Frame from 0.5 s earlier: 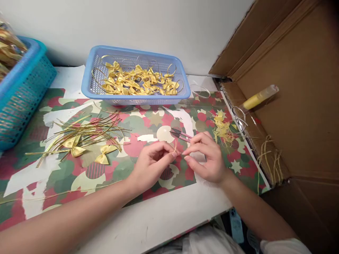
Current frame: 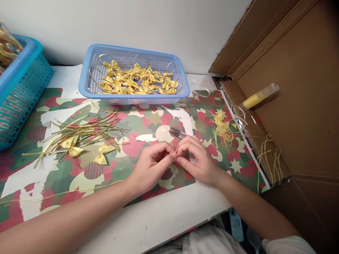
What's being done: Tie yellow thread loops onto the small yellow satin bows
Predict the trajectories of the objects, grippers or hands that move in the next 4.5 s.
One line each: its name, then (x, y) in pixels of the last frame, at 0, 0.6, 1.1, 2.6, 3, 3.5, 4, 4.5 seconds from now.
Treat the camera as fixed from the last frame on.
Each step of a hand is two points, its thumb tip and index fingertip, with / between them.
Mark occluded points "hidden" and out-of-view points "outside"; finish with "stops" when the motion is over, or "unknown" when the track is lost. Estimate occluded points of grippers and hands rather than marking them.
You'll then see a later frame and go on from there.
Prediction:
left hand: (176, 153)/(173, 161) (174, 156)/(171, 166) (175, 155)/(170, 165) (176, 150)/(170, 160) (176, 150)/(172, 160) (177, 150)/(174, 158) (171, 144)/(166, 158) (175, 148)/(171, 161)
right hand: (177, 156)/(180, 159) (178, 154)/(182, 157) (179, 151)/(182, 157) (175, 155)/(177, 160) (177, 153)/(180, 159) (182, 150)/(186, 156) (186, 150)/(191, 156) (179, 159)/(175, 147)

